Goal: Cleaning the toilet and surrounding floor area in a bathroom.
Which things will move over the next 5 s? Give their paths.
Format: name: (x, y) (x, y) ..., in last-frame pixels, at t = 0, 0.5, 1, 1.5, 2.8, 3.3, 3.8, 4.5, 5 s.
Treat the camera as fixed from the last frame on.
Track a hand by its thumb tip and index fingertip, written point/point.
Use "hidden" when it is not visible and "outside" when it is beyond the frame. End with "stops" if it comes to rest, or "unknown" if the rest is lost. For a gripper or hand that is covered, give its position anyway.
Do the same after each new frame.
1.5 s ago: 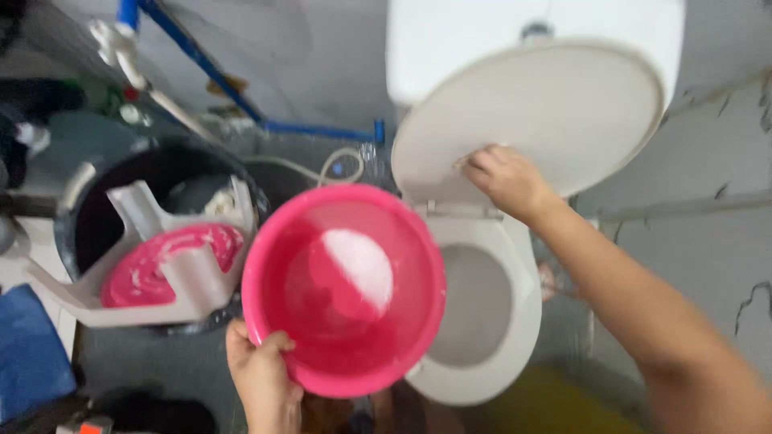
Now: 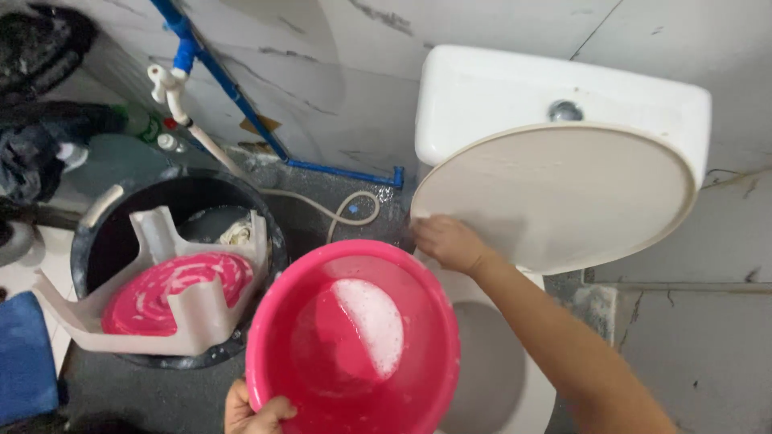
pink plastic bucket: (352, 341) (353, 343) (368, 343) (377, 342) (352, 352) (338, 368) (323, 384) (322, 385) (305, 382)
small white cleaning cloth: (416, 225) (491, 212) (592, 152) (637, 161) (613, 252) (575, 273) (538, 295) (444, 253) (473, 186)
left hand: (286, 404)/(269, 401) (291, 399)/(267, 397) (304, 396)/(281, 388) (311, 396)/(289, 389) (277, 401)/(260, 400) unknown
right hand: (431, 251)/(417, 239) (497, 231)/(484, 222) (601, 181)/(572, 154) (663, 165)/(653, 147) (629, 255)/(632, 254) (574, 275)/(581, 278) (536, 294)/(545, 299) (446, 253)/(444, 248) (454, 199)/(454, 184)

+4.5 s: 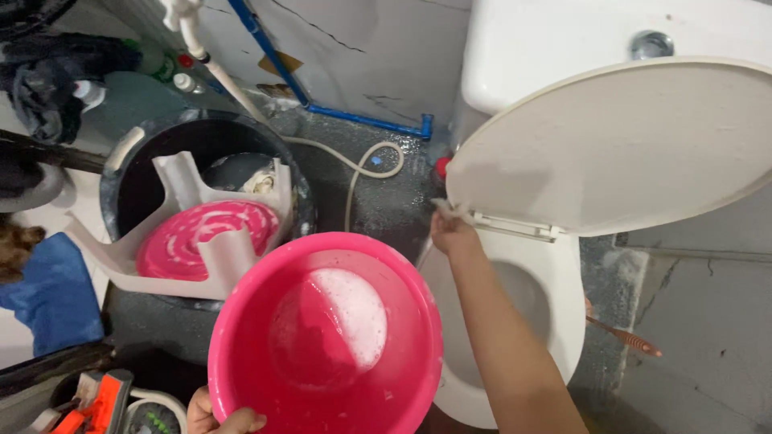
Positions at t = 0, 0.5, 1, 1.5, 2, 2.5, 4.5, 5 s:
pink plastic bucket: (326, 341) (308, 338) (324, 341) (338, 341) (344, 343) (358, 343) (382, 322) (373, 334)
small white cleaning cloth: (451, 211) (488, 136) (496, 227) (464, 224) (471, 224) (523, 241) (660, 125) (532, 238)
left hand: (254, 413)/(234, 415) (235, 410)/(215, 416) (252, 414)/(229, 412) (268, 416)/(247, 420) (276, 410)/(255, 410) (289, 406)/(269, 405) (307, 376)/(290, 373) unknown
right hand: (453, 211)/(451, 205) (465, 150)/(467, 133) (504, 218)/(508, 216) (475, 240)/(471, 216) (485, 240)/(476, 230) (513, 259)/(516, 239) (690, 119)/(715, 110) (541, 230)/(555, 231)

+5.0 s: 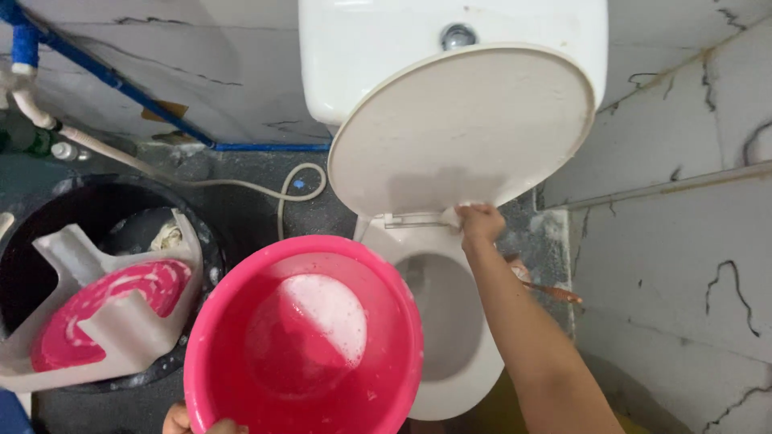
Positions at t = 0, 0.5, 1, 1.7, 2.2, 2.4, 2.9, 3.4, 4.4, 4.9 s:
pink plastic bucket: (314, 337) (306, 351) (312, 351) (279, 395) (289, 398) (302, 395) (285, 392) outside outside outside
small white cleaning cloth: (454, 216) (445, 218) (472, 144) (422, 205) (437, 229) (497, 243) (457, 389) (401, 394) (386, 312) (526, 365)
right hand: (459, 207)/(471, 206) (457, 213)/(465, 211) (499, 132)/(500, 130) (419, 216)/(416, 208) (435, 242)/(436, 235) (504, 267)/(487, 250) (463, 410)/(452, 392) (417, 417)/(398, 406) (399, 326)/(394, 318) (522, 377)/(531, 376)

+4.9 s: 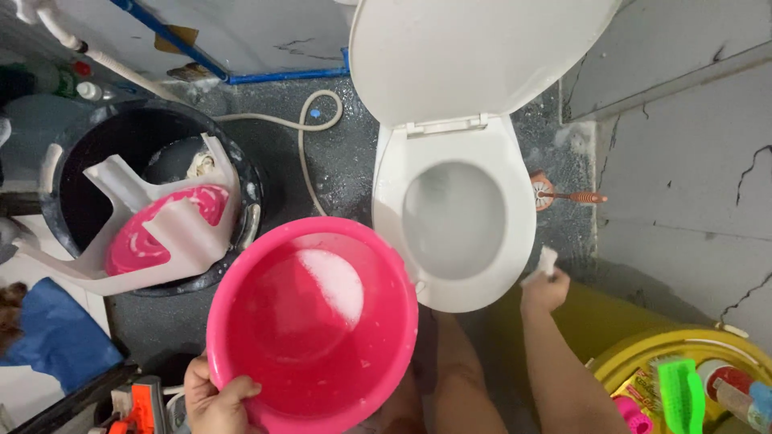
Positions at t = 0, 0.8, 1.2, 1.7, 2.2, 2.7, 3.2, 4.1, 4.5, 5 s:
pink plastic bucket: (312, 325) (283, 321) (302, 301) (337, 253) (347, 264) (351, 250) (367, 254) (401, 246) (388, 238) (355, 260)
small white cleaning cloth: (545, 262) (598, 229) (603, 44) (393, 175) (460, 72) outside outside outside outside outside
white toilet seat ring: (454, 219) (474, 210) (468, 26) outside stops
left hand: (251, 387)/(227, 383) (216, 393)/(185, 403) (238, 374)/(204, 378) (290, 291)/(261, 242) (329, 295)/(321, 274) (294, 293)/(262, 287) (306, 305)/(276, 297) (327, 289)/(300, 282) (313, 295)/(284, 284) (289, 326)/(259, 326)
right hand: (542, 273)/(550, 271) (600, 221)/(584, 220) (628, 30)/(608, 28) (408, 178)/(403, 150) (346, 244)/(346, 235) outside outside outside outside outside

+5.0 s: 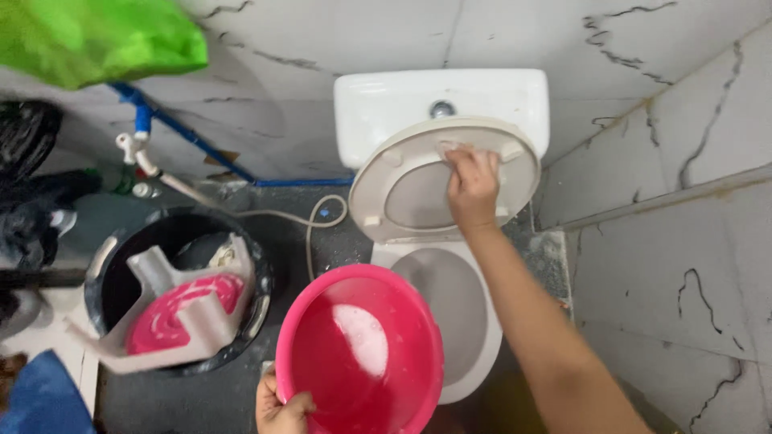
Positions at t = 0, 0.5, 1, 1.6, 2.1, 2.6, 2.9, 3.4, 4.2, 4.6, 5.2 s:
pink plastic bucket: (359, 352) (338, 355) (325, 371) (328, 379) (334, 372) (339, 355) (330, 353) (328, 336) (354, 336) (366, 340) (379, 343)
small white cleaning cloth: (456, 149) (353, 172) (357, 221) (371, 230) (351, 184) (415, 250) (416, 234) (408, 242) (417, 233) (457, 229) (500, 244)
left hand: (308, 400)/(288, 400) (292, 411)/(272, 409) (285, 428)/(264, 425) outside (294, 431)/(273, 432) (298, 401)/(278, 400) (296, 399)/(277, 395) (296, 378)/(274, 374) (321, 372)/(301, 365) (328, 375)/(307, 371) (336, 379)/(321, 377)
right hand: (457, 163)/(449, 152) (359, 185)/(351, 176) (374, 235)/(365, 229) (379, 223)/(381, 212) (365, 188)/(356, 177) (422, 233)/(419, 229) (426, 224)/(420, 216) (426, 227)/(417, 221) (435, 226)/(434, 227) (470, 221)/(469, 221) (514, 236)/(514, 234)

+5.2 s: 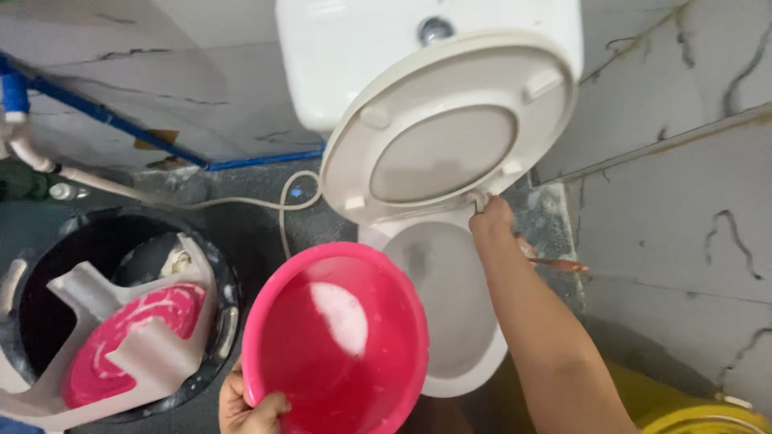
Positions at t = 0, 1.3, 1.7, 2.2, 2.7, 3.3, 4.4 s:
pink plastic bucket: (335, 341) (305, 385) (303, 390) (288, 412) outside (303, 396) (309, 388)
small white cleaning cloth: (478, 200) (468, 213) (391, 224) (350, 254) (366, 329) (463, 361) (477, 258)
left hand: (282, 397)/(259, 399) outside outside outside outside outside outside
right hand: (493, 189)/(493, 186) (462, 216)/(466, 211) (391, 232)/(391, 225) (367, 273)/(351, 260) (368, 358)/(362, 348) (468, 373)/(455, 360) (489, 277)/(478, 267)

